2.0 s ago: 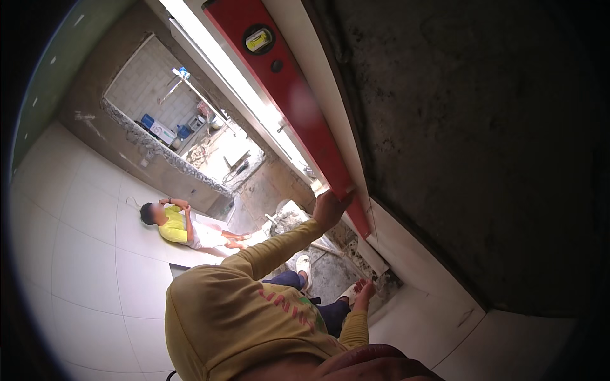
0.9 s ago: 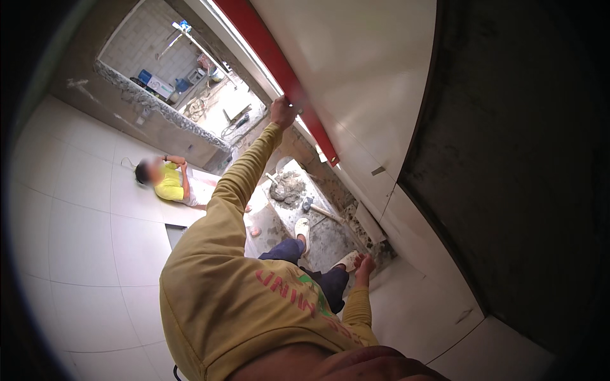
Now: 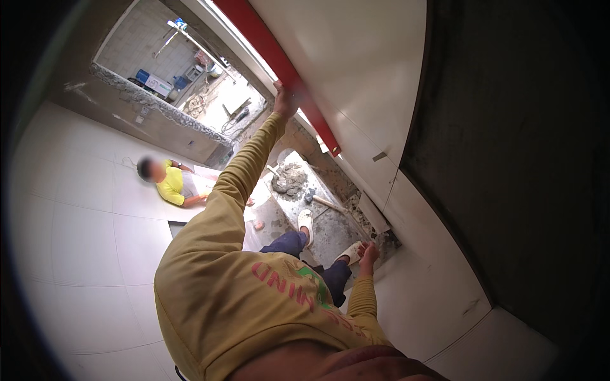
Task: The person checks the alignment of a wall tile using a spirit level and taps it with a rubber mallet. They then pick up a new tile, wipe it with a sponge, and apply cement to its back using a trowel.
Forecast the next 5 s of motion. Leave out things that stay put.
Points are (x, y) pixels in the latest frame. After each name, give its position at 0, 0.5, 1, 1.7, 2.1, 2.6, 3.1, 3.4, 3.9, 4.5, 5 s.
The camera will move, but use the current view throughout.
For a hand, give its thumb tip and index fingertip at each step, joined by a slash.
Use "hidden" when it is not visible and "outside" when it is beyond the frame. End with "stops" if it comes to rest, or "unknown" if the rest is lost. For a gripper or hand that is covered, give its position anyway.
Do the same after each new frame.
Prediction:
red spirit level: (290, 78) (292, 79) (296, 78) (286, 70) (288, 82) (292, 83) (300, 85) (294, 81) (293, 84) (295, 80) (298, 77)
left hand: (299, 88)/(287, 81) (301, 89)/(285, 80) (304, 89)/(288, 81) (301, 90)/(289, 82) (298, 92)/(284, 85) (302, 91)/(285, 80) (311, 94)/(296, 84) (307, 97)/(295, 87) (305, 98)/(291, 90) (311, 97)/(295, 90) (312, 96)/(299, 89)
right hand: (372, 241)/(366, 242) (371, 242)/(367, 243) (372, 244)/(367, 244) (373, 250)/(366, 251) (372, 248)/(365, 251) (370, 248)/(364, 249) (374, 250)/(367, 251) (370, 248)/(363, 250) (369, 251)/(363, 252) (370, 253)/(364, 254) (373, 256)/(367, 260)

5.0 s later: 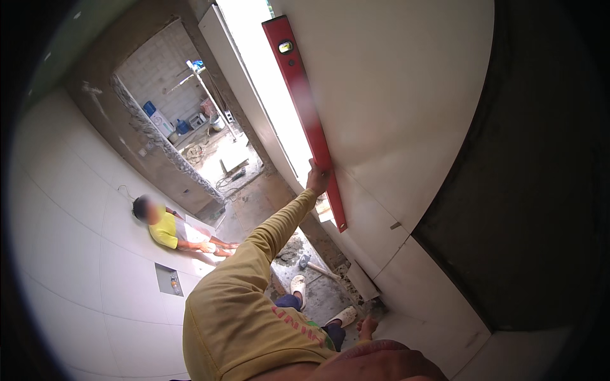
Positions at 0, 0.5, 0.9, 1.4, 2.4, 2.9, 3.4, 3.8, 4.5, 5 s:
red spirit level: (319, 150) (304, 205) (360, 232) (385, 345) (376, 353) (364, 359) (331, 367) (339, 370) (345, 371) (345, 371)
left hand: (330, 169)/(318, 161) (317, 229)/(314, 217) (341, 267)/(344, 258) (318, 290)/(335, 278) (290, 291)/(288, 286) (296, 275)/(296, 271) (309, 265)/(311, 262) (309, 267)/(311, 265) (317, 283)/(318, 278) (281, 305)/(278, 298)
right hand: (370, 316)/(364, 319) (356, 301)/(358, 300) (320, 257)/(348, 245) (366, 327)/(379, 337) (369, 342)/(375, 353) (364, 348)/(362, 361) (341, 359)/(333, 369) (345, 363)/(336, 372) (341, 351)/(330, 355) (320, 322)/(325, 325)

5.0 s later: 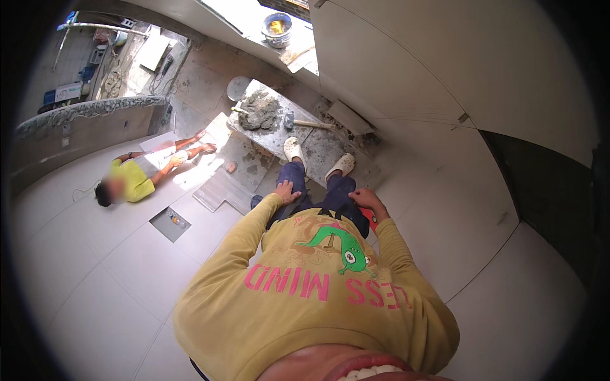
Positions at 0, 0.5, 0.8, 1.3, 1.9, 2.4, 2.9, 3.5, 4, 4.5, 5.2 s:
rubber mallet with wooden handle: (304, 123) (304, 123) (304, 123) (305, 123) (297, 126) (360, 173) (363, 203) (478, 179) (494, 160) (497, 153) (495, 158)
left hand: (301, 194)/(291, 184) (285, 178)/(279, 175) (287, 178)/(281, 171) (288, 188)/(272, 171) (285, 185)/(271, 172) (268, 181)/(263, 174) (279, 148)/(274, 146) (443, 54)/(425, 38) (449, 47)/(417, 33) (447, 46)/(414, 35) (445, 45)/(412, 35)
right hand: (349, 196)/(353, 195) (323, 191)/(332, 186) (322, 180)/(329, 175) (313, 128)/(316, 121) (302, 131)/(307, 129) (356, 191)/(364, 193) (358, 228)/(359, 227) (469, 183)/(464, 181) (499, 196)/(473, 167) (502, 182)/(476, 158) (498, 183)/(473, 157)

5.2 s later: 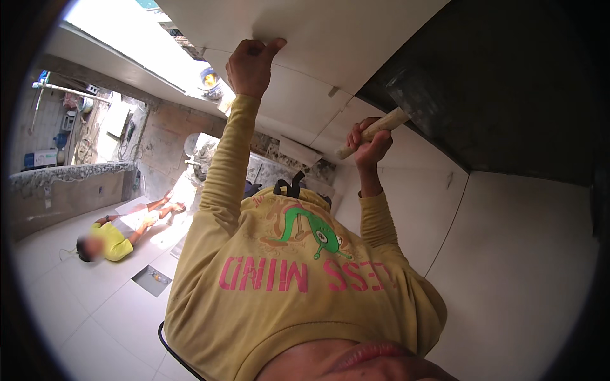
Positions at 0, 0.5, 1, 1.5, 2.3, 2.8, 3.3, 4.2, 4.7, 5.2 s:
rubber mallet with wooden handle: (395, 118) (401, 124) (397, 113) (406, 124) (398, 116) (413, 136) (352, 149) (270, 170) (270, 165) (257, 167)
left hand: (283, 43)/(263, 50) (283, 44)/(264, 51) (282, 43)/(264, 51) (282, 42)/(263, 49) (281, 43)/(262, 51) (287, 42)/(272, 50) (213, 76)/(215, 69) (218, 72)/(220, 78) (246, 162)/(239, 160) (248, 166)/(242, 166)
right hand: (388, 132)/(361, 125) (396, 138)/(367, 127) (397, 132)/(368, 125) (398, 140)/(369, 125) (396, 133)/(366, 125) (404, 153)/(375, 135) (343, 168)/(327, 156) (253, 185)/(257, 177) (257, 178)/(260, 175) (259, 182)/(270, 184)

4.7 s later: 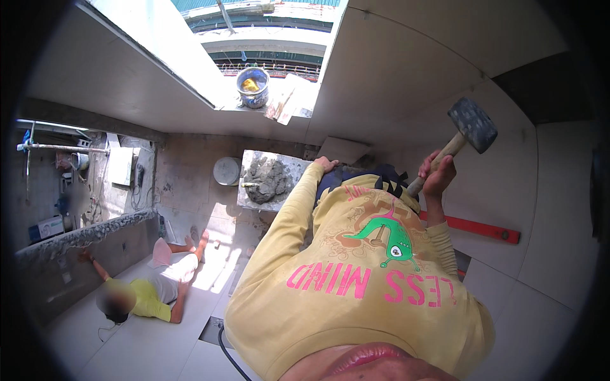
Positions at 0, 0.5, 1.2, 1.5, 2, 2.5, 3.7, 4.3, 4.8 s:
rubber mallet with wooden handle: (456, 144) (383, 160) (401, 158) (428, 153) (428, 149) (438, 142) (377, 174) (371, 165) (377, 147)
left hand: (341, 163)/(325, 164) (344, 167)/(329, 170) (330, 26)/(319, 7) (345, 15)/outside (337, 17)/(314, 0) (322, 16)/outside (346, 153)/(339, 147) (343, 141)/(339, 136) (337, 90)/(329, 81)
right hand: (451, 158)/(432, 159) (392, 175)/(401, 174) (407, 175)/(414, 177) (425, 167)/(430, 173) (424, 162)/(425, 168) (435, 155)/(435, 161) (383, 183)/(391, 181) (378, 176)/(387, 176) (377, 157)/(385, 156)

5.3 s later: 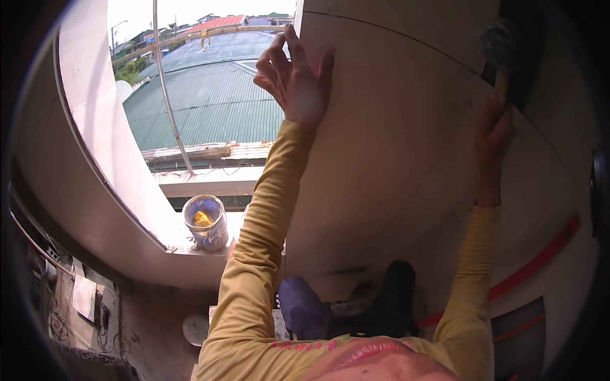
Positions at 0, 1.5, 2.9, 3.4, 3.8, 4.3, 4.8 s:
rubber mallet with wooden handle: (500, 81) (490, 41) hidden (257, 5) (353, 138) (397, 227) (378, 246)
left hand: (331, 55)/(287, 30) (328, 26)/(296, 15) (333, 26)/(267, 26) (332, 27)/(268, 27) (330, 26)/(267, 23) (323, 28)/(280, 17) (309, 58)/(293, 56)
right hand: (485, 99)/(491, 99) (482, 62)/(490, 72) outside outside unknown

